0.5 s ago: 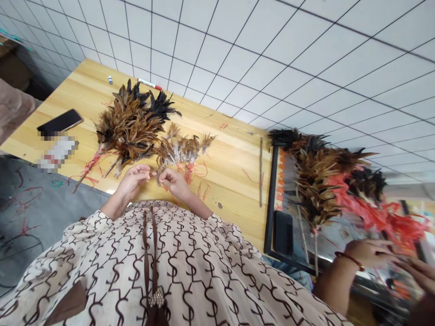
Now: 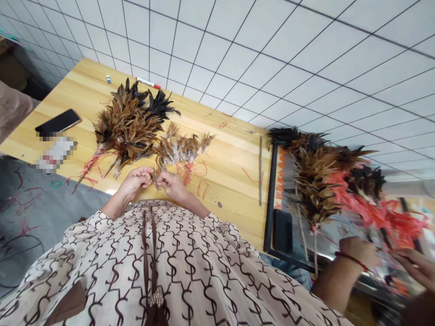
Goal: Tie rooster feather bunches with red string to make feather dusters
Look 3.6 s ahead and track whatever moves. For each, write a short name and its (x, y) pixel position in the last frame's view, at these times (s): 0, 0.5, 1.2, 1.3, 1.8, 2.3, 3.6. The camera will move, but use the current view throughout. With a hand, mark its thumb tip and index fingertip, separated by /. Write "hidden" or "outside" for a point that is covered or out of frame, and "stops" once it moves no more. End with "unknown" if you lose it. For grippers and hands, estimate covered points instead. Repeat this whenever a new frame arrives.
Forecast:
small brown feather bunch: (157, 173) (156, 175) (163, 169) (164, 168) (165, 168) (157, 162) (207, 144)
left hand: (151, 180)/(152, 172) (149, 172)/(150, 166) (152, 169)/(147, 167) (157, 174)/(152, 172) (160, 180)/(154, 183) (156, 174)/(150, 175) (153, 175)/(152, 174)
right hand: (159, 183)/(161, 185) (153, 175)/(157, 182) (156, 174)/(160, 176) (155, 174)/(159, 176) (155, 171)/(161, 175) (170, 161)/(176, 167) (203, 153)/(203, 156)

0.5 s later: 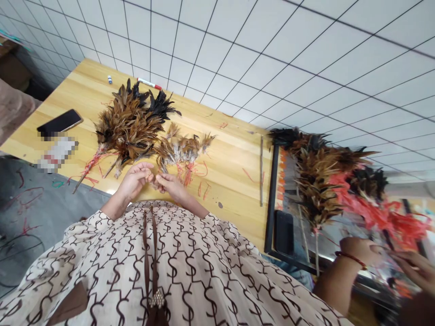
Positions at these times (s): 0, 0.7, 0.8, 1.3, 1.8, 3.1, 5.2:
small brown feather bunch: (157, 175) (164, 168) (165, 167) (166, 168) (159, 162) (209, 144) (209, 142)
left hand: (151, 172)/(151, 166) (153, 169)/(148, 168) (158, 174)/(153, 172) (161, 180)/(155, 183) (156, 175)/(151, 175) (154, 175)/(153, 174) (153, 177)/(153, 174)
right hand: (154, 176)/(158, 182) (157, 175)/(161, 176) (156, 174)/(160, 176) (156, 171)/(161, 176) (171, 161)/(177, 168) (204, 154)/(204, 157) (194, 156)/(199, 160)

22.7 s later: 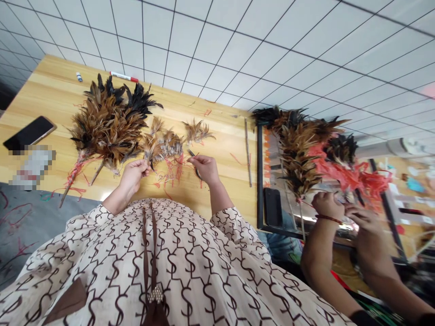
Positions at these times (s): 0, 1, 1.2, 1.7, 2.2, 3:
small brown feather bunch: (150, 149) (148, 149) (147, 149) (147, 149) (163, 149) (154, 151)
red string piece: (165, 179) (162, 179) (159, 177) (169, 169) (157, 168) (154, 172)
right hand: (188, 159)/(187, 165) (169, 179)/(166, 183) (164, 175)/(166, 177) (165, 164)/(171, 166) (157, 172)/(163, 173) (161, 173)/(163, 175)

